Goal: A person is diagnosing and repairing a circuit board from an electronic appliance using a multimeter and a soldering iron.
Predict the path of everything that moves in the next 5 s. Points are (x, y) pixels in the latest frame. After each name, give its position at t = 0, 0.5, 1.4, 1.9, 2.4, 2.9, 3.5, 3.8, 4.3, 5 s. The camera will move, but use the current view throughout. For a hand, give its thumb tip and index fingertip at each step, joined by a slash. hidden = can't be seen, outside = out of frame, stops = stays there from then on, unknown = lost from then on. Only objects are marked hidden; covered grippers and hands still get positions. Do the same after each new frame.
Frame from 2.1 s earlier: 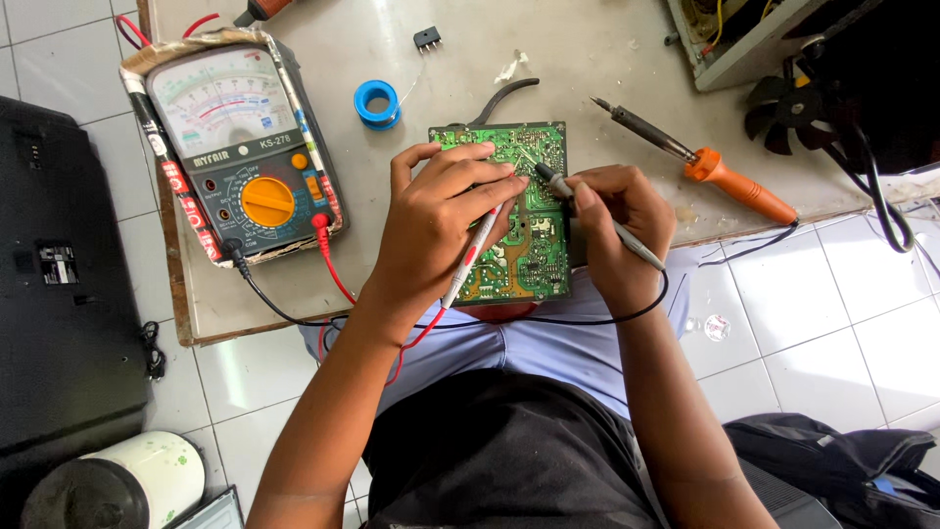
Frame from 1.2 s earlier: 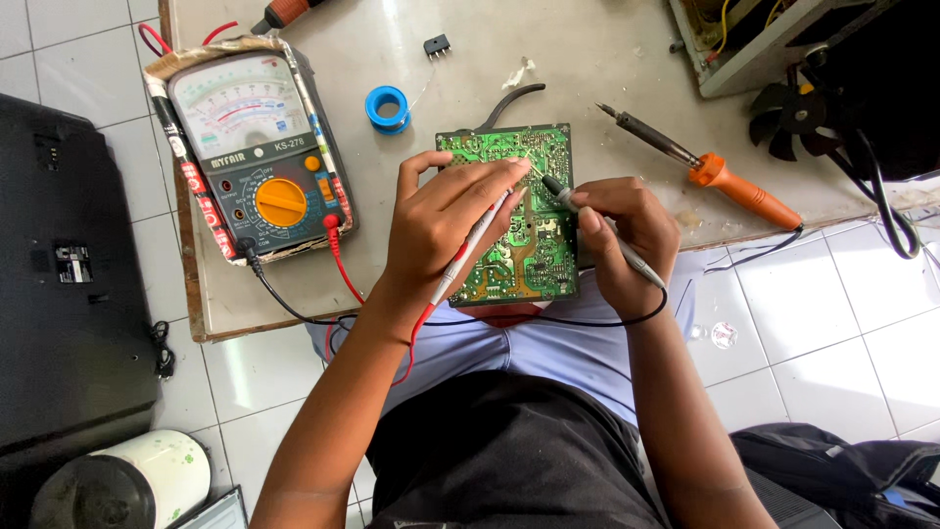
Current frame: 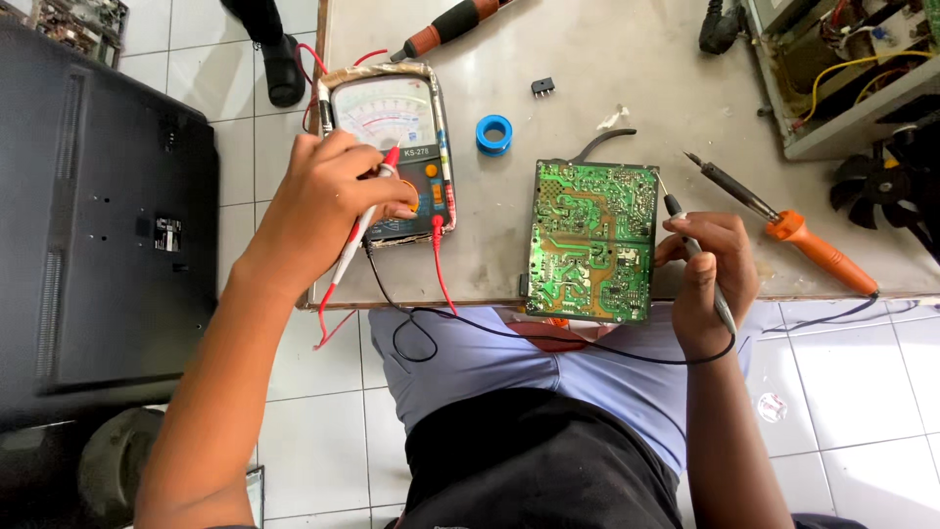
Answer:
red-tipped multimeter probe: (364, 220) (372, 222) (538, 255) (568, 255) stops
left hand: (408, 204)/(405, 195) (396, 184)/(397, 205) (562, 231)/(589, 188) (600, 237)/(603, 210) (593, 234)/(598, 211) stops
right hand: (713, 256)/(684, 225) (699, 261)/(675, 233) (692, 248)/(673, 229) (683, 246)/(675, 227) (680, 246)/(665, 234) (679, 247)/(662, 234) (679, 248)/(662, 235) (667, 248)/(668, 236) (661, 245)/(665, 239) (675, 246)/(672, 247)

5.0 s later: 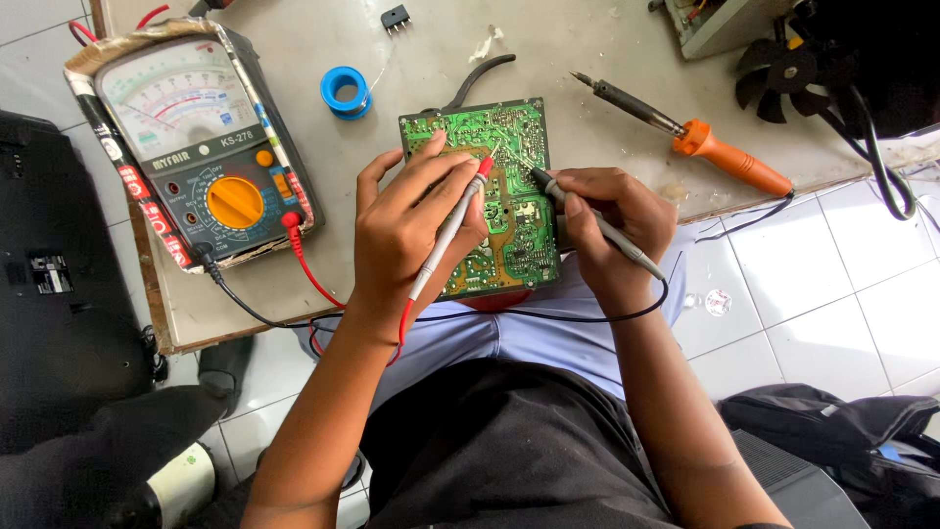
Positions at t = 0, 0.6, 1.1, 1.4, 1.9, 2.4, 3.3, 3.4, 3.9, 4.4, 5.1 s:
right hand: (569, 191)/(568, 190) (567, 189)/(568, 187) (568, 188)/(570, 187) (567, 189)/(569, 188) (570, 189)/(570, 190) (568, 190)/(567, 187) (568, 193)/(568, 186) (570, 191)/(569, 184) (576, 191)/(571, 184) (576, 179)/(575, 170) (554, 184)/(556, 179)

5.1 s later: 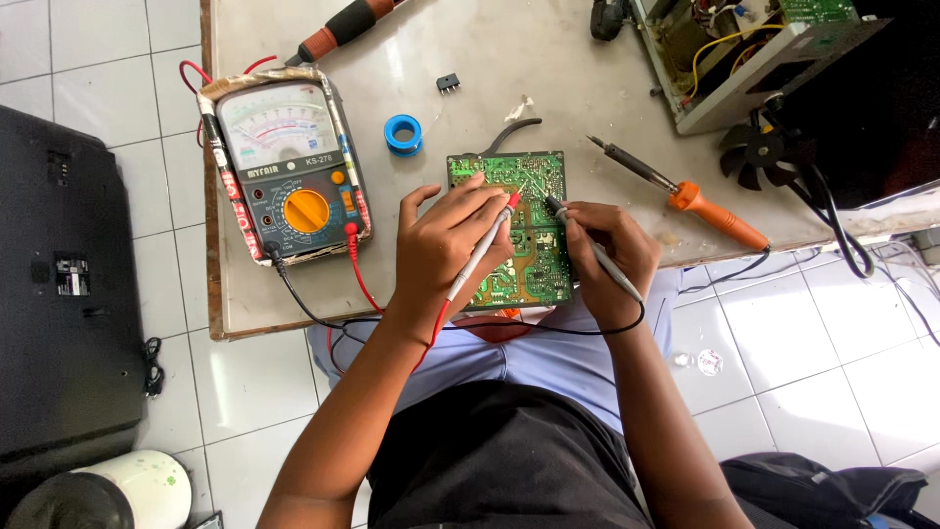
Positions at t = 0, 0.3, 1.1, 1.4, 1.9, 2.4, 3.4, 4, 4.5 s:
red-tipped multimeter probe: (483, 245) (484, 245) (450, 237) (451, 238) (477, 243) stops
black-tipped multimeter probe: (593, 248) (594, 248) (605, 242) (621, 244) (593, 249) stops
left hand: (504, 222)/(511, 201) (503, 222)/(511, 200) (484, 219)/(484, 189) (475, 209)/(473, 184) (499, 221)/(500, 202) stops
right hand: (570, 219)/(571, 216) (569, 217)/(571, 214) (584, 214)/(582, 211) (631, 213)/(600, 203) (563, 224)/(564, 210) (569, 220)/(565, 211) stops

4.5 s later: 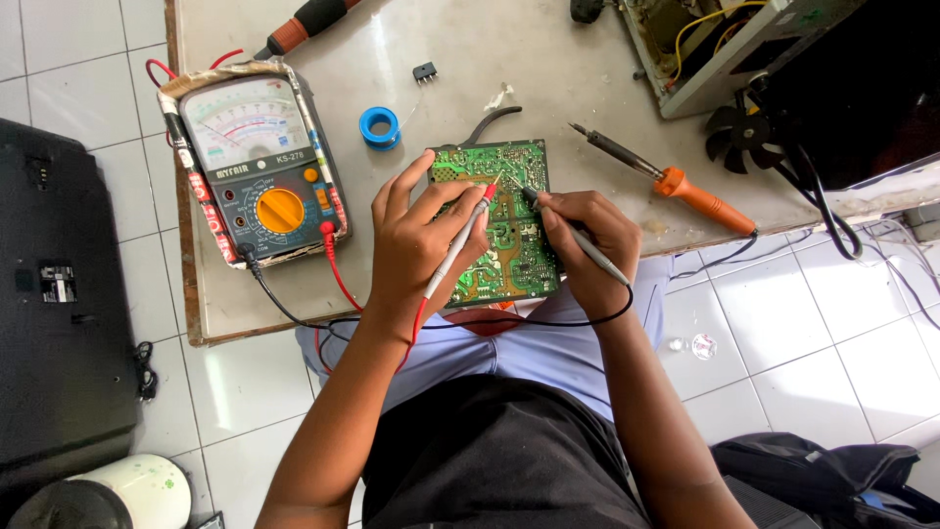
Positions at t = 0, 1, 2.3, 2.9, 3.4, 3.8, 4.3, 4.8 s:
red-tipped multimeter probe: (461, 238) (459, 240) (461, 240) (461, 240) (467, 248) (462, 249) (467, 266) (482, 321)
black-tipped multimeter probe: (579, 237) (575, 238) (573, 238) (572, 240) (577, 236) (576, 240) (610, 311) (635, 362)
left hand: (481, 213)/(485, 193) (480, 212)/(484, 191) (479, 213)/(484, 190) (479, 213)/(486, 191) (485, 222)/(492, 199) (480, 224)/(483, 190) (513, 243)/(519, 216) (550, 320)/(549, 306)
right hand: (545, 207)/(544, 204) (541, 211)/(540, 208) (541, 209)/(543, 214) (541, 210)/(544, 214) (546, 208)/(543, 204) (547, 215)/(544, 209) (574, 305)/(570, 281) (621, 371)/(615, 358)

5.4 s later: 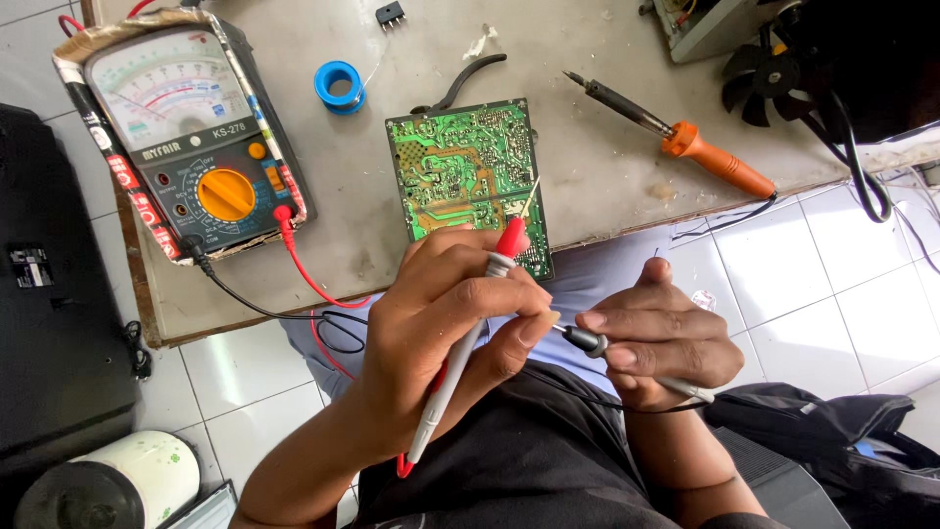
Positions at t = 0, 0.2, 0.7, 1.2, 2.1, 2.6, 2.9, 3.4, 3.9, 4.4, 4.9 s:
red-tipped multimeter probe: (464, 341) (476, 354) (487, 378) (490, 392) (444, 353) (422, 373) (444, 298) (538, 231) (568, 209) (554, 208) (548, 227)
black-tipped multimeter probe: (639, 366) (648, 371) (652, 375) (651, 371) (597, 357) (569, 352) (532, 362) (584, 315) (605, 297) (596, 296) (597, 321)
left hand: (530, 319)/(543, 312) (539, 328)/(550, 326) (555, 359)/(565, 356) (559, 368)/(577, 364) (485, 320)/(488, 260) (462, 341)/(492, 311) (465, 247)/(470, 250) (283, 204)/(253, 172) (194, 225)/(190, 190) (225, 192)/(232, 208) (257, 203)/(306, 210)
right hand: (621, 377)/(613, 365) (631, 370)/(625, 366) (651, 384)/(637, 381) (650, 381)/(642, 378) (590, 361)/(581, 312) (551, 345)/(541, 308) (501, 390)/(513, 348) (519, 306)/(569, 296) (550, 282)/(601, 281) (542, 281)/(594, 278) (541, 296)/(593, 293)

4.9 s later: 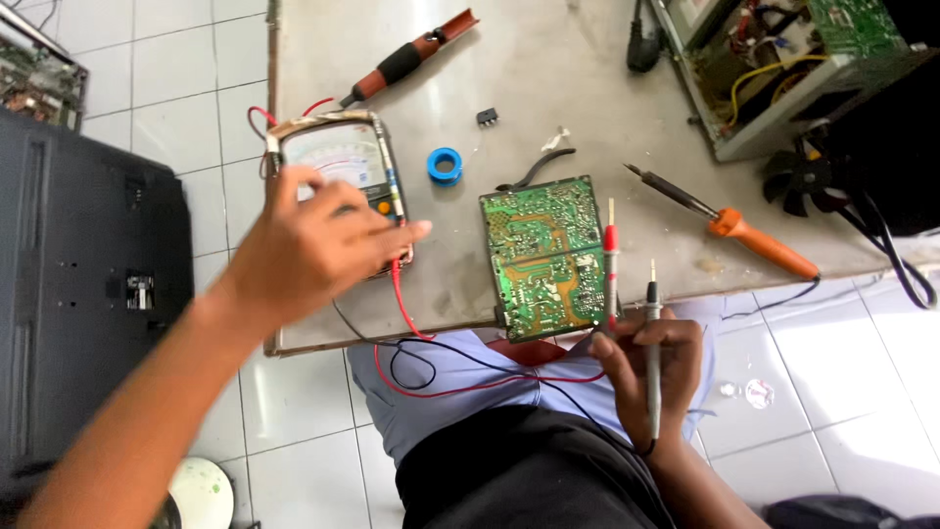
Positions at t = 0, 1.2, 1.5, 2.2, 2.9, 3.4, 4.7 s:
red-tipped multimeter probe: (611, 278) (476, 288) (481, 288) (484, 317) (475, 321) (475, 327) (459, 326)
black-tipped multimeter probe: (654, 363) (619, 259) (611, 266) (644, 290) (659, 279) stops
left hand: (382, 239)/(421, 246) (512, 232)/(491, 198) (530, 246)/(518, 223) (540, 282)/(538, 262) (538, 291)/(535, 287) (535, 290)/(535, 288) (529, 291)/(526, 291)
right hand: (602, 337)/(650, 338) (594, 257)/(589, 224) (585, 261)/(580, 236) (600, 280)/(602, 272) (578, 263)/(615, 283) (578, 265)/(612, 285) (582, 265)/(621, 286)

